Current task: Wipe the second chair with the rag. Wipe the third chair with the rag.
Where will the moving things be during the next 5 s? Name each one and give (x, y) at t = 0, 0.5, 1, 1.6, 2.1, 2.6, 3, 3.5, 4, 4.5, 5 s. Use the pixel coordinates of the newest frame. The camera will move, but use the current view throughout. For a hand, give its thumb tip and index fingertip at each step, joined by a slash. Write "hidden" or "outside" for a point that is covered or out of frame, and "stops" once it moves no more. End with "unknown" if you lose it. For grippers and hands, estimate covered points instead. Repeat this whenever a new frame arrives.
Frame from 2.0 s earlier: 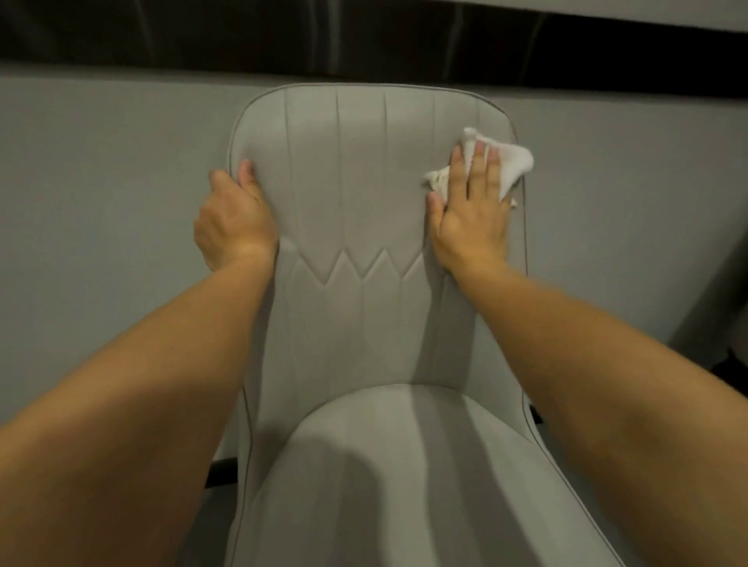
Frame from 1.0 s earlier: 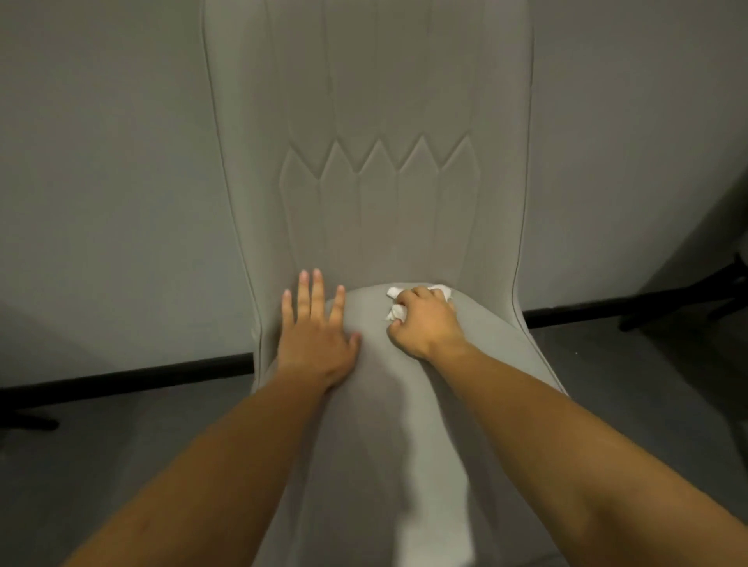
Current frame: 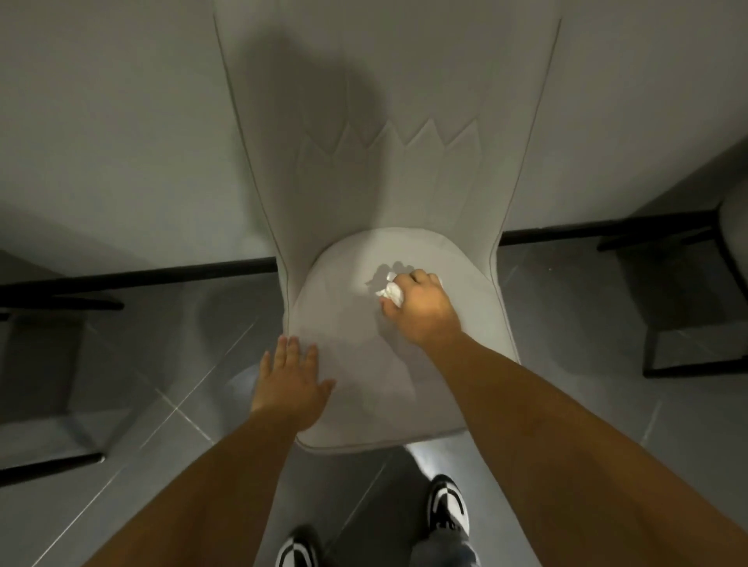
white rag: (395, 292) (491, 401) outside hidden hidden outside outside outside outside outside outside
left hand: (333, 375)/(312, 338) (353, 443)/(337, 359) outside unknown
right hand: (386, 298)/(397, 283) (482, 423)/(498, 382) outside unknown

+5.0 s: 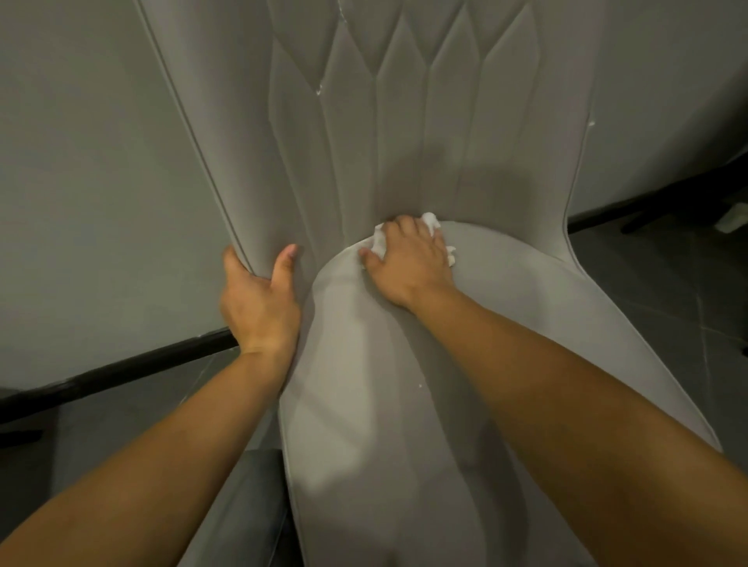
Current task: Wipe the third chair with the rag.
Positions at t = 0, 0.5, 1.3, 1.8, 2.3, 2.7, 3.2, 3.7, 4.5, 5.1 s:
white rag: (409, 240) (396, 245) (402, 376) (411, 340) (477, 286) (466, 421) (548, 318) (548, 320) (356, 262) (381, 247)
left hand: (287, 241)/(243, 247) (284, 241)/(239, 249) (285, 242)/(237, 243) (301, 260)/(237, 238) (302, 258)/(254, 247) (301, 259)/(246, 251) (312, 290)/(270, 280) (369, 353)/(331, 287) (332, 358)/(319, 321) (286, 166)/(215, 146)
right hand: (362, 246)/(381, 230) (380, 257)/(381, 232) (363, 422)/(388, 356) (388, 371)/(388, 324) (435, 303)/(460, 266) (425, 479)/(437, 398) (496, 331)/(524, 292) (504, 335)/(527, 295) (338, 277)/(335, 261) (362, 257)/(367, 239)

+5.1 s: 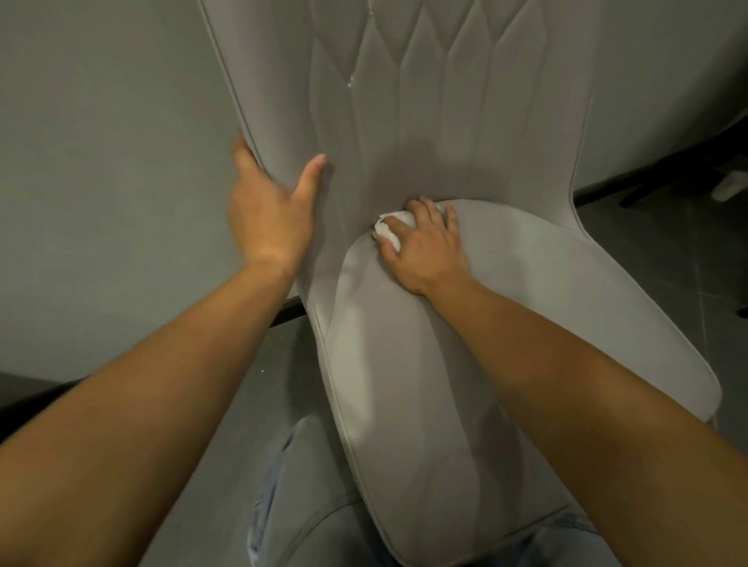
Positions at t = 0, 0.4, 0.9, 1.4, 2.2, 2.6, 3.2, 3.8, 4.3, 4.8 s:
white rag: (400, 227) (381, 234) (372, 240) (363, 65) outside outside outside outside outside outside
left hand: (322, 154)/(253, 139) (309, 146)/(251, 154) (302, 149)/(251, 155) (284, 151)/(249, 155) (280, 155)/(253, 158) (280, 152)/(255, 157) outside outside outside outside
right hand: (384, 237)/(386, 220) (365, 246)/(361, 231) (367, 216)/(356, 226) (321, 80)/(344, 34) outside outside outside outside outside outside

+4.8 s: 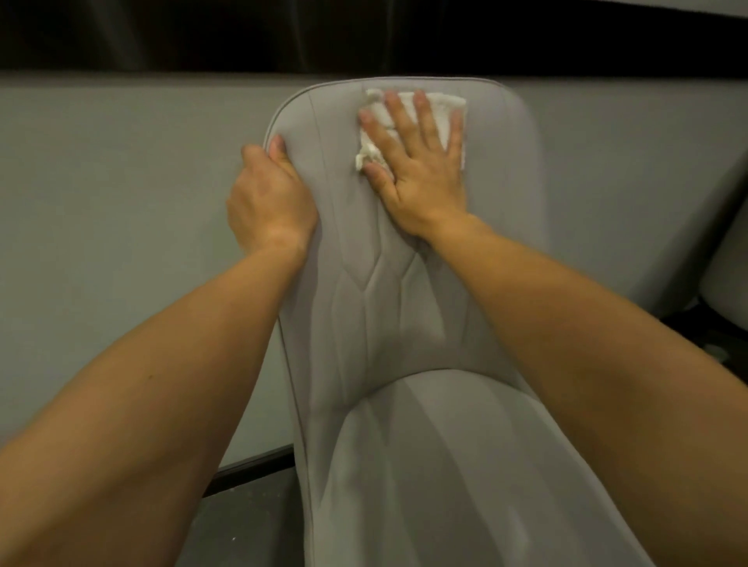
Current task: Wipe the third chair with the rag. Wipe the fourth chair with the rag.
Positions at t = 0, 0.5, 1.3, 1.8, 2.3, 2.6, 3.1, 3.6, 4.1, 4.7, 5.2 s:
white rag: (414, 130) (404, 199) (420, 382) (589, 386) hidden hidden hidden hidden outside outside outside
left hand: (268, 135)/(262, 163) (273, 144)/(258, 157) (376, 350)/(387, 292) (367, 476)/(349, 350) unknown
right hand: (371, 159)/(373, 110) (369, 213)/(389, 182) (424, 405)/(419, 370) (556, 418)/(538, 387) unknown

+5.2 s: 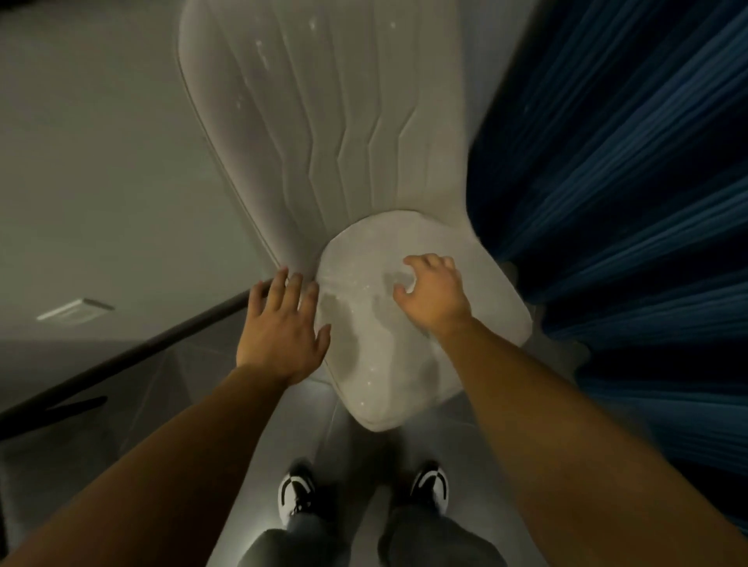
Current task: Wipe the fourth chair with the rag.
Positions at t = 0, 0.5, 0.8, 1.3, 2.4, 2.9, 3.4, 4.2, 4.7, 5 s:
white rag: (441, 294) (409, 270) (388, 261) (353, 245) (353, 251) (350, 252) (356, 273) (374, 278) (376, 275) (414, 262)
left hand: (331, 320)/(310, 281) (312, 294)/(264, 276) (310, 281)/(289, 278) (309, 278)/(293, 267) stops
right hand: (400, 284)/(407, 259) (393, 268)/(403, 248) (382, 234)/(391, 240) (340, 248)/(349, 236) (349, 267)/(354, 233) (352, 258)/(355, 252) (343, 280)/(350, 252) (381, 279)/(400, 285) (380, 258)/(386, 257) (429, 252)/(431, 246)

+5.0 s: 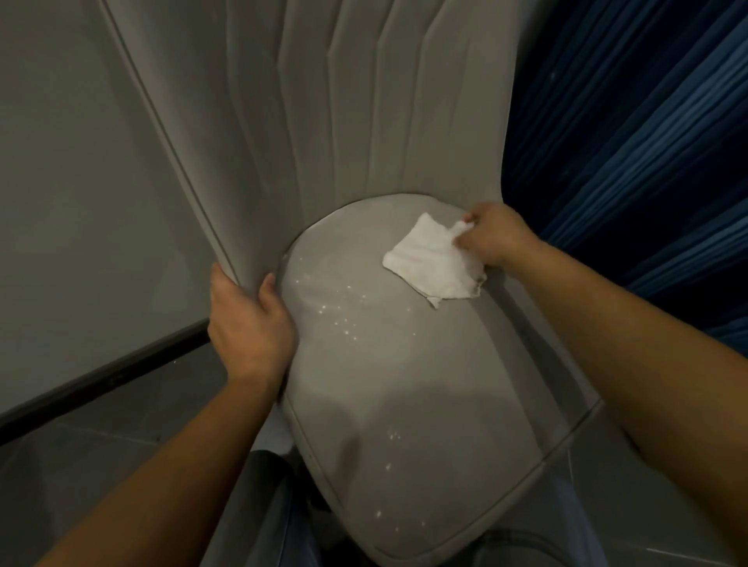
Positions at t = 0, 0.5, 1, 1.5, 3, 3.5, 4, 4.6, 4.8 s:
white rag: (436, 260) (456, 250) (369, 235) (370, 239) (330, 256) (328, 293) (335, 291) (381, 353) (372, 423)
left hand: (267, 276)/(236, 263) (266, 275)/(236, 262) (266, 275)/(234, 260) (266, 274)/(229, 257) (265, 274)/(231, 263) (265, 272)/(231, 264) (265, 272)/(229, 266) (261, 272)/(221, 263) (260, 271)/(220, 260)
right hand: (460, 241)/(461, 234) (400, 243)/(425, 222) (311, 247)/(327, 211) (317, 237)/(348, 204) (292, 275)/(294, 240) (303, 324)/(286, 284) (309, 310)/(291, 274) (347, 377)/(350, 324) (338, 474)/(331, 400)

